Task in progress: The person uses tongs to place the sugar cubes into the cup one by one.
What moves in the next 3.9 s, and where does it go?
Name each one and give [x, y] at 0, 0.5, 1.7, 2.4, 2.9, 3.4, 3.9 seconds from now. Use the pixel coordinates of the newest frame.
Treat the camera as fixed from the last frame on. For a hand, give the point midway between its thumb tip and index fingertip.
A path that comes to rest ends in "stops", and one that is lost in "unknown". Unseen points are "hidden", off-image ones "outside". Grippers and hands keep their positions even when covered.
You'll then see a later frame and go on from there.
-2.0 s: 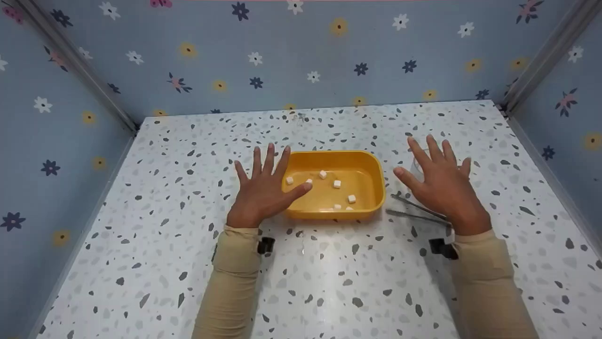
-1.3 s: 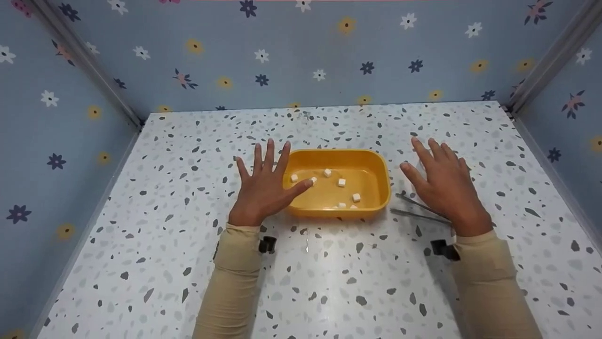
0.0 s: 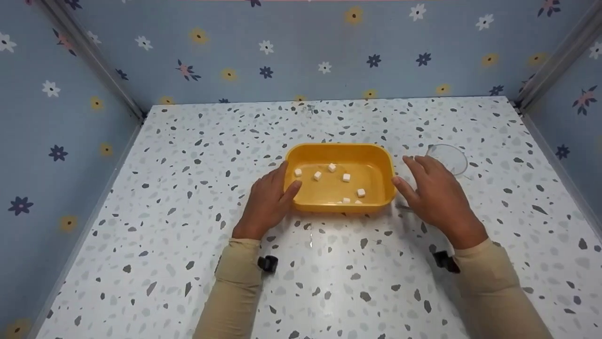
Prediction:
metal tongs: [431, 202] [431, 202] [417, 199] [418, 200] [416, 202] [418, 194] [419, 189]
left hand: [287, 167] [291, 173] [295, 184] stops
right hand: [391, 164] [394, 177] [408, 194] [417, 207] [419, 209] [415, 202] [415, 188]

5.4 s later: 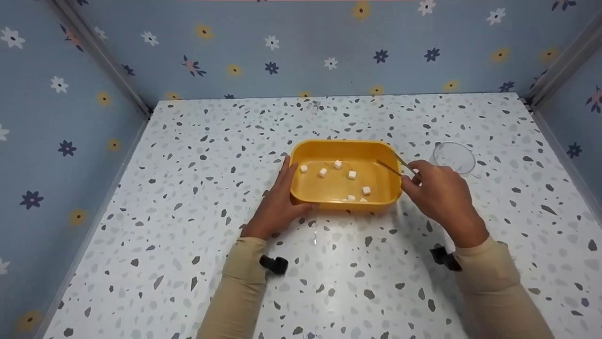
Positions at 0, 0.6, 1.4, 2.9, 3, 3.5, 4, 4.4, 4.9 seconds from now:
metal tongs: [404, 173] [397, 176] [393, 187] [385, 190] [384, 191] [384, 191] [383, 191] [383, 189] [386, 183]
white sugar cube: [366, 190] [366, 190] [366, 190] [367, 190] [366, 191] [367, 189] [367, 187] [368, 185] [369, 178]
right hand: [399, 168] [395, 174] [392, 187] [386, 193] [385, 192] [384, 191] [383, 189] [383, 189] [384, 184]

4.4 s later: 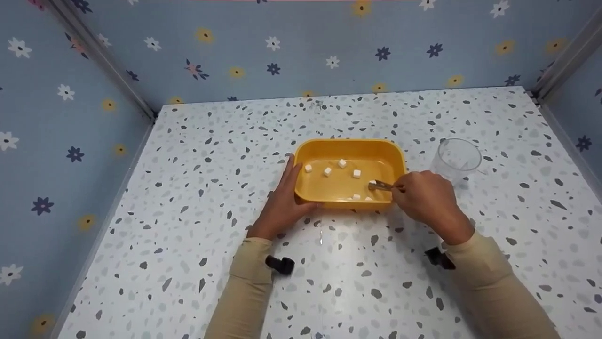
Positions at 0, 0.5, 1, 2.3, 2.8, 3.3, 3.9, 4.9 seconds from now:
metal tongs: [388, 187] [391, 181] [393, 176] [427, 156] [453, 148] [469, 152] [470, 157] [461, 164]
white sugar cube: [373, 184] [374, 177] [374, 169] [404, 144] [430, 135] [446, 141] [450, 150] [445, 157]
right hand: [388, 187] [389, 182] [391, 175] [425, 154] [454, 149] [470, 152] [472, 157] [463, 164]

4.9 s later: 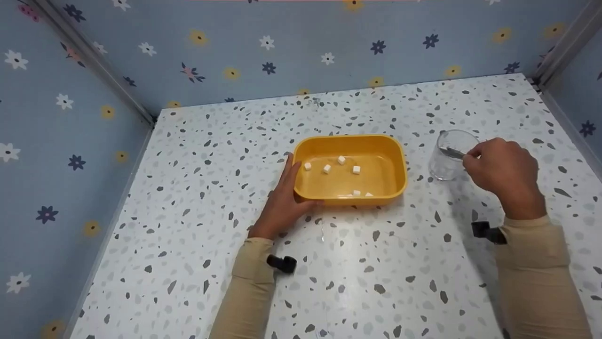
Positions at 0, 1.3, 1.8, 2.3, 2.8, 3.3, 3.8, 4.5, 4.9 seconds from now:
metal tongs: [461, 155] [473, 148] [477, 137] [447, 131] [427, 146] [416, 152] [405, 157] [384, 166] [382, 168]
white sugar cube: [444, 150] hidden hidden hidden hidden hidden hidden [449, 166] [449, 166]
right hand: [462, 155] [470, 147] [474, 134] [444, 132] [422, 141] [412, 144] [401, 146] [380, 159] [375, 162]

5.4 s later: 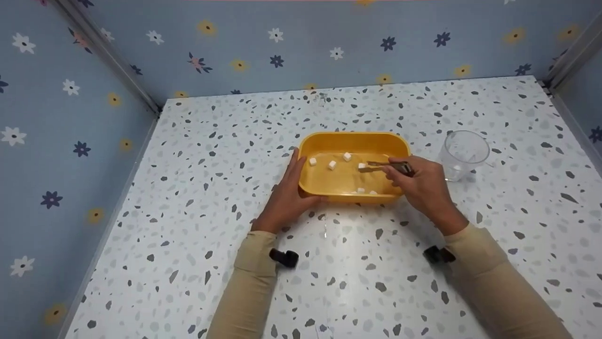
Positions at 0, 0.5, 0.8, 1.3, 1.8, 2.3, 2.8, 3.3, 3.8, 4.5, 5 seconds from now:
metal tongs: [388, 167] [385, 166] [385, 166] [384, 166] [384, 166] [385, 166] [387, 166] [389, 166] [393, 164] [398, 161] [403, 160]
right hand: [378, 162] [376, 161] [376, 160] [376, 161] [376, 160] [376, 161] [378, 160] [384, 158] [389, 155] [395, 151] [401, 148]

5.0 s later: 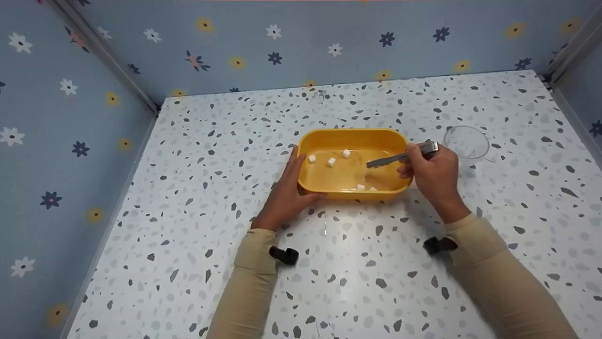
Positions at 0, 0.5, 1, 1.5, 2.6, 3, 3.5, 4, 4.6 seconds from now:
metal tongs: [403, 156] [409, 152] [419, 146] [438, 138] [475, 126] [488, 125] [503, 125] [504, 128] [501, 133]
white sugar cube: hidden hidden [380, 151] [394, 142] [425, 127] [436, 125] [450, 126] [452, 131] hidden
right hand: [400, 144] [410, 138] [423, 132] [443, 123] [484, 111] [495, 109] [510, 110] [512, 113] [507, 116]

